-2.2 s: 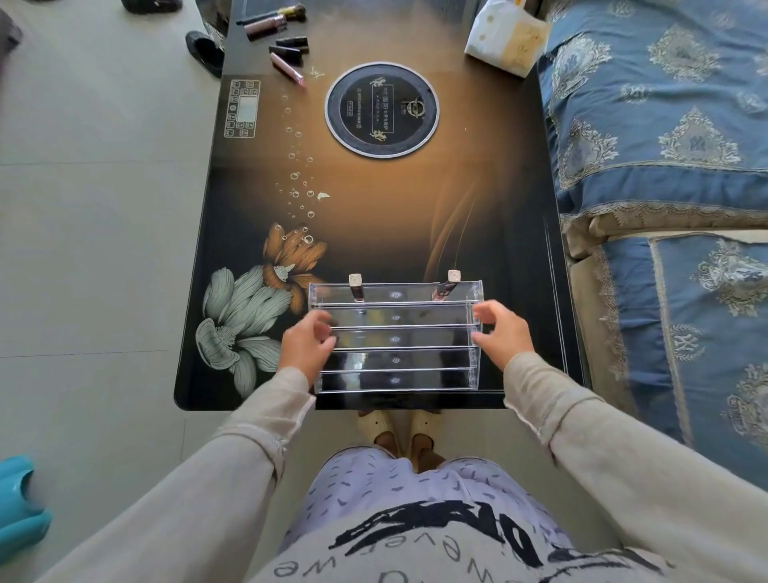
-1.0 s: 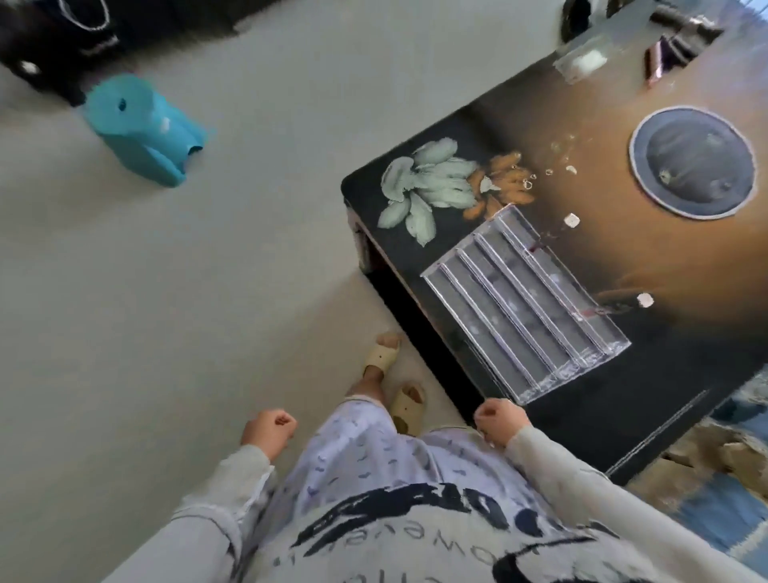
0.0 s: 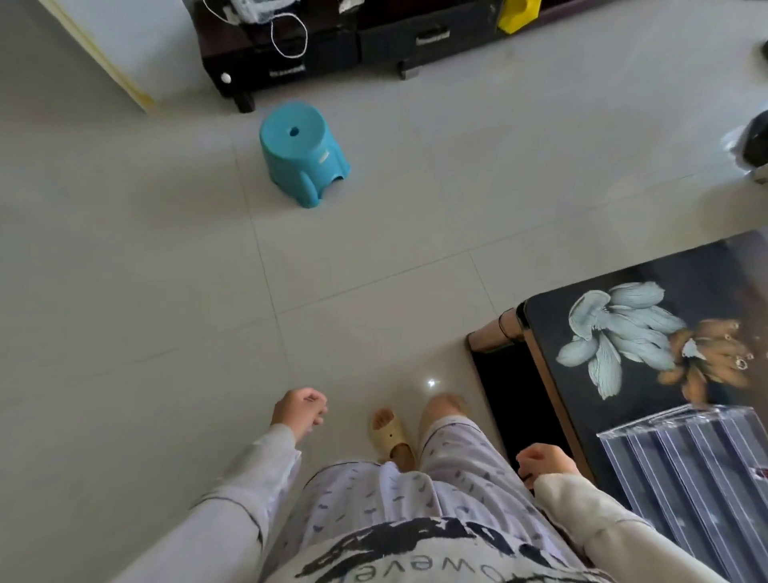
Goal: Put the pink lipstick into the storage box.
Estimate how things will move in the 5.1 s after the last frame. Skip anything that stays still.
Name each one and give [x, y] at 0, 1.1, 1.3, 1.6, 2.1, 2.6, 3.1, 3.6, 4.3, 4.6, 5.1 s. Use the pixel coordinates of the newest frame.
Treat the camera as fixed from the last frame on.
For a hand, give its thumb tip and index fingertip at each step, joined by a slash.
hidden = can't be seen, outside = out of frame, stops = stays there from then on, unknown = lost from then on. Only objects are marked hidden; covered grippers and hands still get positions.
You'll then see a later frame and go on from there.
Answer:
left hand: [320, 401]/[326, 405] [407, 128]/[415, 124] [465, 72]/[473, 65] [523, 48]/[533, 39] [577, 39]/[587, 34] [755, 21]/outside outside outside outside outside outside
right hand: [525, 471]/[517, 470] [543, 225]/[536, 220] [541, 232]/[539, 221] [560, 217]/[562, 201] [693, 137]/[692, 131] [743, 141]/[746, 132] [760, 141]/outside outside outside outside outside

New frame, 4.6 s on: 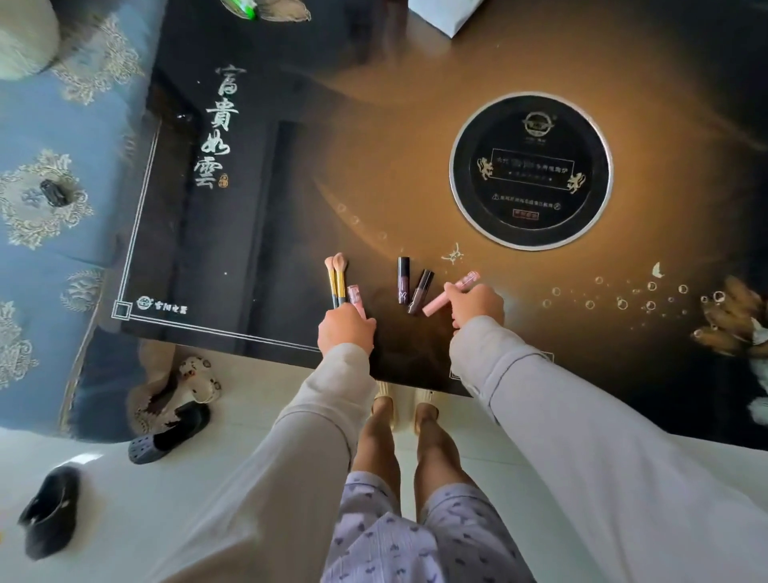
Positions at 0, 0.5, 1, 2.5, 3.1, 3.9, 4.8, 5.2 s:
pink lipstick: [359, 311] [369, 335] [340, 461] [596, 503] outside outside outside outside
pink lipstick: [450, 293] [480, 342] [569, 476] outside outside outside outside outside
left hand: [367, 314]/[352, 321] [371, 330]/[369, 350] [346, 466]/[342, 462] [598, 516]/[585, 489] outside outside outside outside
right hand: [448, 283]/[456, 299] [474, 340]/[475, 343] [558, 475]/[566, 481] outside outside outside outside outside

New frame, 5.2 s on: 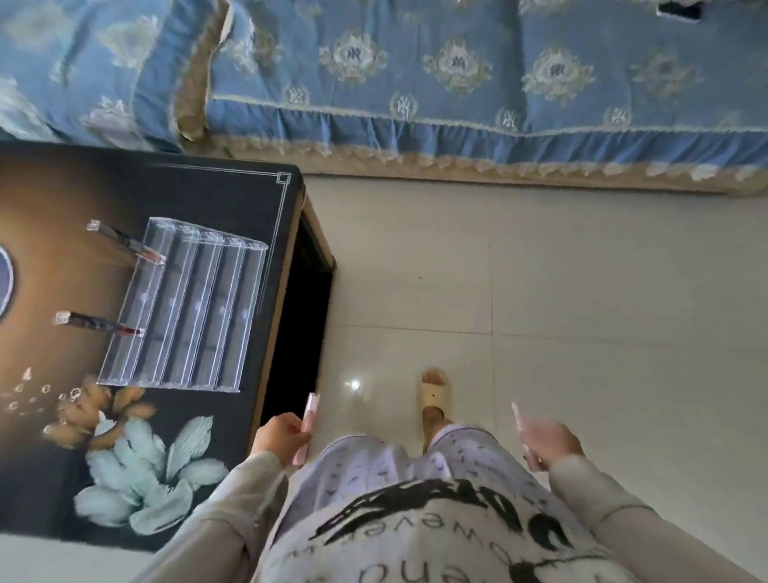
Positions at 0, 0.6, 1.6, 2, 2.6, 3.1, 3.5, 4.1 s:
pink lipstick: [306, 428] [312, 431] [274, 376] [213, 344] [130, 330] [138, 332] stops
pink lipstick: [524, 436] [464, 302] [307, 205] [233, 218] [134, 241] [146, 243] stops
left hand: [310, 433]/[306, 436] [324, 438]/[319, 441] [278, 372]/[281, 370] [217, 338]/[218, 340] [124, 321]/[124, 325] [138, 328]/[141, 326] [137, 328]/[139, 329] [137, 329]/[136, 333]
right hand: [517, 426]/[529, 447] [463, 307]/[472, 314] [316, 214]/[317, 210] [247, 228]/[245, 224] [149, 247]/[146, 249] [161, 250]/[158, 250] stops

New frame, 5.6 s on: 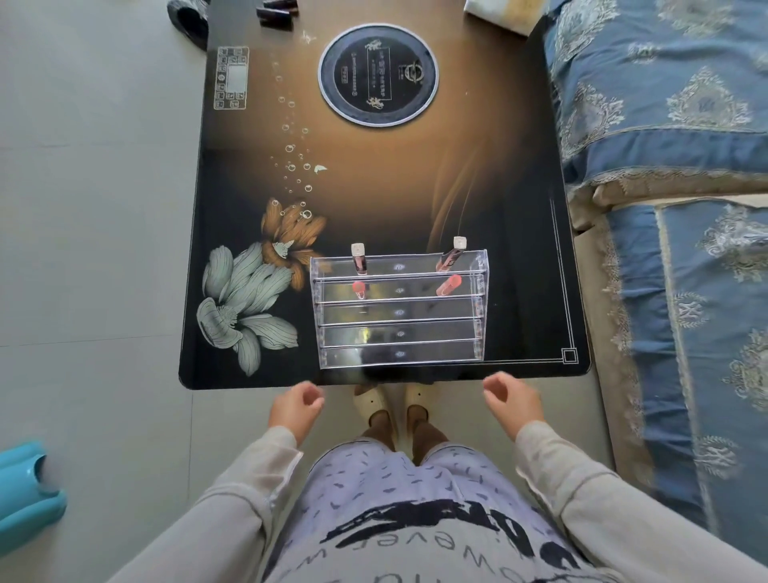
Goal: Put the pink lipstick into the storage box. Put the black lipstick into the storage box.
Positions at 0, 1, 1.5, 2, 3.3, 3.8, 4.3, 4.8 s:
left hand: [318, 401]/[320, 401] outside outside outside outside outside outside [0, 10]/outside
right hand: [485, 396]/[480, 392] [460, 406]/[462, 418] [342, 441]/[339, 457] [273, 464]/[275, 474] [63, 372]/[61, 378] [69, 276]/[48, 277] [86, 142]/[76, 141] [92, 147]/[71, 134]

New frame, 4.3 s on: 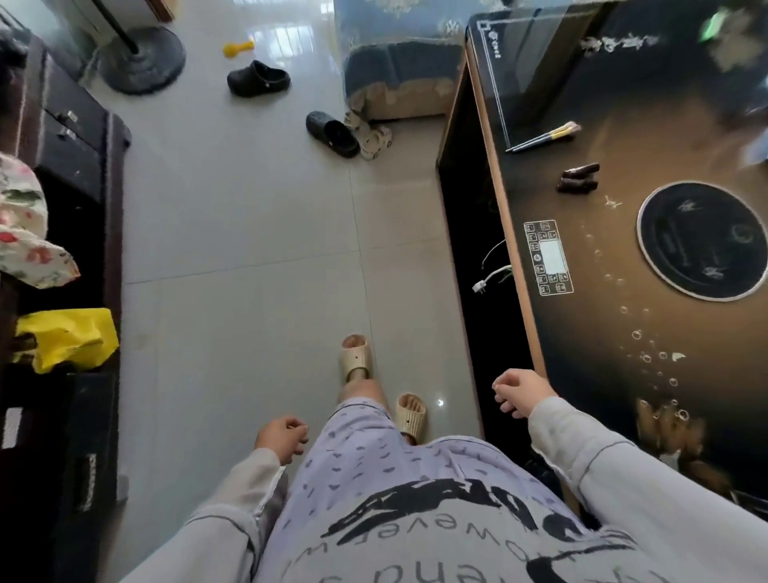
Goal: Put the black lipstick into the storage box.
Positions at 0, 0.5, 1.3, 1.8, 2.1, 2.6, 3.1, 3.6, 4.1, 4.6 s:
black lipstick: [581, 171] [581, 171] [581, 171] [581, 171] [581, 171] [575, 175] [508, 139] [508, 135] [543, 271] [515, 380]
black lipstick: [577, 185] [577, 185] [577, 185] [577, 185] [577, 185] [572, 193] [537, 242] [481, 296] [366, 344] [349, 506]
left hand: [300, 432]/[307, 433] [349, 231]/[354, 229] [421, 168]/[429, 167] [532, 140]/[526, 154] [587, 162]/[573, 163] [572, 174]/[564, 171] [497, 148]/[507, 133] [499, 143]/[507, 128] [536, 265]/[541, 263] [508, 373]/[517, 370]
right hand: [498, 387]/[491, 390] [489, 385]/[479, 379] [535, 277]/[533, 266] [557, 229]/[559, 216] [586, 183]/[584, 187] [581, 184]/[576, 198] [540, 234]/[540, 240] [482, 287]/[484, 301] [374, 337]/[367, 348] [356, 504]/[350, 511]

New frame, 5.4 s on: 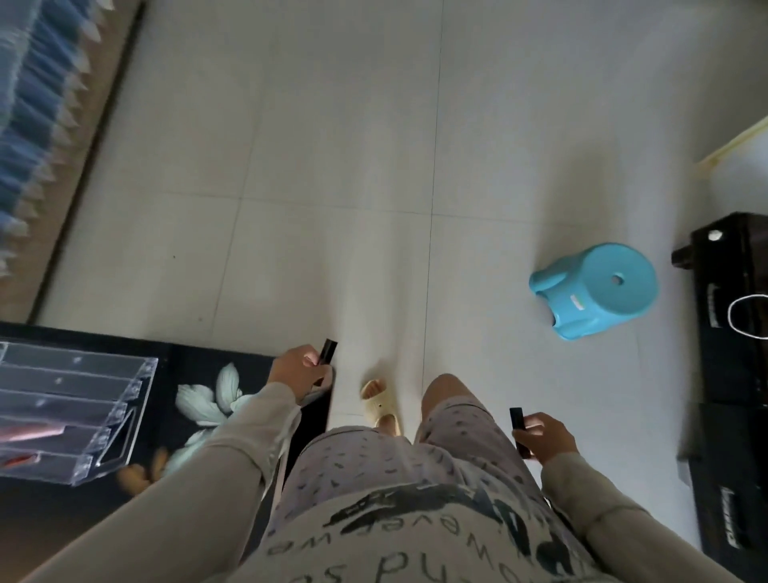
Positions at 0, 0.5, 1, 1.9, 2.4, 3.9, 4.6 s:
black lipstick: [324, 361] [328, 342] [302, 325] [123, 290] [151, 260] [13, 404] [35, 407]
black lipstick: [521, 433] [478, 258] [389, 184] [145, 152] [39, 171] outside outside
left hand: [325, 368]/[318, 369] [334, 344]/[326, 351] [310, 331]/[303, 326] [136, 290]/[121, 293] [164, 254]/[147, 250] [16, 392]/[12, 396] [31, 402]/[37, 410]
right hand: [516, 434]/[520, 427] [474, 259]/[475, 256] [385, 186]/[385, 183] [143, 155]/[145, 158] [37, 170]/[39, 177] outside outside

